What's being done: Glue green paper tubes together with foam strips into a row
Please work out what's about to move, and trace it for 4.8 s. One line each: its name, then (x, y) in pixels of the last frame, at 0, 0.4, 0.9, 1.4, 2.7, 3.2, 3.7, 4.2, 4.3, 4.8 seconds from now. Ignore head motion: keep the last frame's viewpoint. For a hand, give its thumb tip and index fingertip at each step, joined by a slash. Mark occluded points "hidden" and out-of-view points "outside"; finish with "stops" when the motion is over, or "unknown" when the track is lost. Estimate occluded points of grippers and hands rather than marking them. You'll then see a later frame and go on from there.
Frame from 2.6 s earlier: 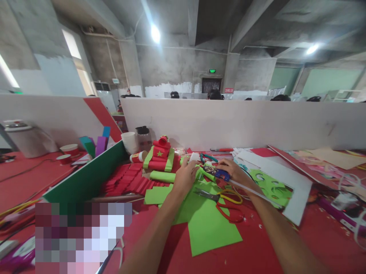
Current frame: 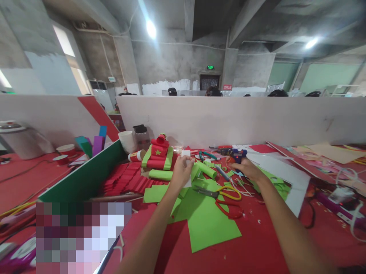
white foam strip: (187, 167) (187, 168) (202, 174) (288, 200) (193, 168) stops
blue hot glue gun: (234, 154) (234, 155) (239, 151) (257, 134) (229, 148) (223, 156) (222, 156) stops
left hand: (193, 160)/(193, 161) (194, 160)/(194, 161) (211, 167)/(211, 170) (300, 225)/(298, 224) (197, 159)/(195, 164) stops
right hand: (229, 165)/(232, 169) (231, 164)/(238, 168) (234, 159)/(241, 165) (252, 145)/(258, 147) (227, 149)/(224, 157) (220, 157)/(221, 168) (219, 158)/(221, 169) stops

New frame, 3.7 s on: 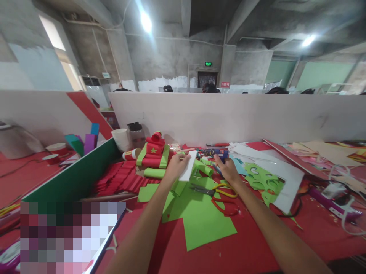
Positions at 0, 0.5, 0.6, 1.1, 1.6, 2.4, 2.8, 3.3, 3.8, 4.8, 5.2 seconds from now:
blue hot glue gun: (218, 154) (218, 154) (217, 155) (217, 155) (216, 156) (216, 155) (214, 158) (213, 160) (214, 159) (211, 163) (210, 166)
right hand: (215, 156)/(218, 167) (214, 157)/(218, 169) (214, 157)/(218, 169) (214, 157)/(219, 169) (213, 159)/(217, 169) (212, 159)/(216, 170) (211, 162)/(217, 171) (210, 164)/(216, 172) (211, 162)/(217, 171) (209, 167)/(213, 173) (209, 170)/(213, 176)

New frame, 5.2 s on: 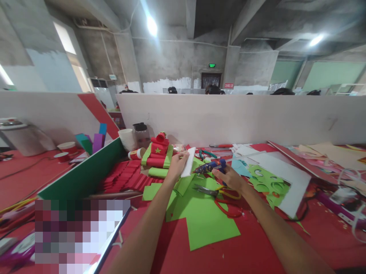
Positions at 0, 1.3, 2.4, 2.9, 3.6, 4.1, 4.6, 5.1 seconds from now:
white foam strip: (188, 162) (193, 165) (192, 165) (195, 161) (201, 152) (207, 153) (209, 168) (204, 173)
blue hot glue gun: (214, 167) (221, 156) (224, 159) (228, 156) (232, 153) (238, 149) (231, 156) (232, 151)
left hand: (190, 154)/(190, 159) (195, 156)/(195, 162) (193, 155)/(192, 161) (194, 155)/(191, 158) (197, 155)/(193, 155) (195, 153)/(191, 147) (212, 175)/(209, 163) (210, 172)/(206, 162)
right hand: (213, 170)/(217, 177) (218, 159)/(221, 169) (223, 160)/(223, 171) (230, 157)/(226, 166) (219, 160)/(221, 159) (225, 156)/(227, 154) (220, 164)/(222, 162) (223, 157)/(224, 157)

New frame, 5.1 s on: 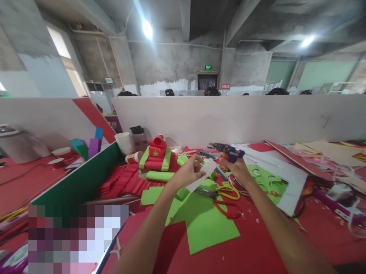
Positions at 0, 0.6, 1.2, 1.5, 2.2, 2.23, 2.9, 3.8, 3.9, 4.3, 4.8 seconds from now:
white foam strip: (202, 175) (196, 169) (197, 170) (196, 169) (194, 166) stops
blue hot glue gun: (229, 152) (226, 154) (225, 153) (224, 155) (221, 158) (221, 158) (222, 158) (221, 159) stops
left hand: (208, 174)/(203, 163) (200, 162)/(193, 156) (202, 165)/(196, 156) (200, 163)/(194, 156) (197, 161)/(191, 154) (197, 161)/(190, 154) (197, 162)/(191, 155) (197, 162)/(190, 154) stops
right hand: (221, 158)/(222, 158) (223, 155)/(221, 163) (224, 154)/(223, 165) (222, 155)/(223, 167) (219, 159)/(222, 170) (219, 159)/(222, 170) (219, 159)/(223, 169) (218, 159)/(223, 171) stops

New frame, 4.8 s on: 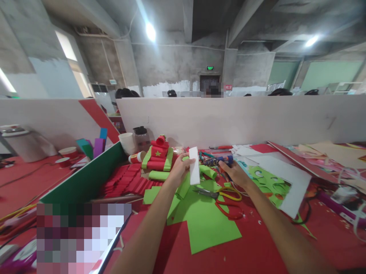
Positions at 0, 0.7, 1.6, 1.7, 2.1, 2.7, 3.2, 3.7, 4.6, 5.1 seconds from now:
white foam strip: (194, 165) (192, 164) (191, 163) (191, 163) (190, 162) (191, 162) (195, 166) (193, 161) (223, 147) (226, 153)
blue hot glue gun: (222, 161) (220, 164) (220, 166) (221, 165) (229, 165) (241, 153) (239, 166) stops
green paper tube: (186, 184) (186, 184) (186, 184) (186, 184) (186, 184) (186, 184) (186, 184) (186, 184) (189, 179) (193, 176)
left hand: (196, 160)/(191, 154) (194, 158)/(187, 154) (192, 158)/(186, 155) (193, 158)/(186, 155) (191, 157)/(185, 154) (191, 157)/(185, 154) (197, 161)/(190, 155) (191, 157)/(183, 152) (199, 179)/(191, 166) (204, 179)/(201, 168)
right hand: (219, 162)/(224, 174) (218, 166)/(225, 176) (217, 168)/(226, 179) (218, 167)/(226, 177) (232, 166)/(226, 178) (239, 163)/(243, 164) (240, 171)/(245, 170) (208, 169)/(210, 156) (233, 153)/(239, 147) (239, 157)/(242, 148)

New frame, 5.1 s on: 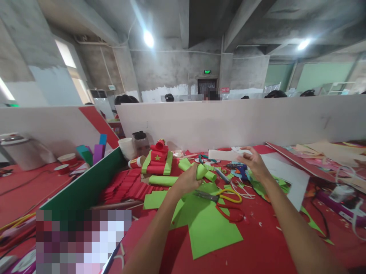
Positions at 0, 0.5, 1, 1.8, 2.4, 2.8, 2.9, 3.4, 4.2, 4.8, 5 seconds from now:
white foam strip: (225, 155) (223, 162) (221, 168) (217, 173) (213, 175) (211, 175) (210, 175) hidden hidden hidden hidden
green paper tube: (193, 180) (195, 180) (196, 182) (198, 183) (199, 184) (199, 183) (199, 183) (199, 182) (203, 173) (205, 171) (204, 169)
left hand: (204, 182)/(201, 171) (206, 185)/(203, 169) (206, 188)/(204, 172) (204, 190)/(203, 175) (202, 190)/(203, 177) (201, 190)/(203, 176) (202, 190)/(203, 177) (201, 190)/(204, 177) (204, 185)/(203, 164) (198, 178)/(201, 168) (203, 177)/(201, 167)
right hand: (238, 159)/(241, 150) (237, 164)/(239, 155) (236, 166)/(237, 157) (228, 170)/(230, 162) (216, 176)/(217, 167) (210, 178)/(212, 170) (209, 179)/(210, 171) (207, 181)/(208, 172) (217, 169)/(218, 163) (220, 166)/(222, 161) (225, 156)/(227, 158)

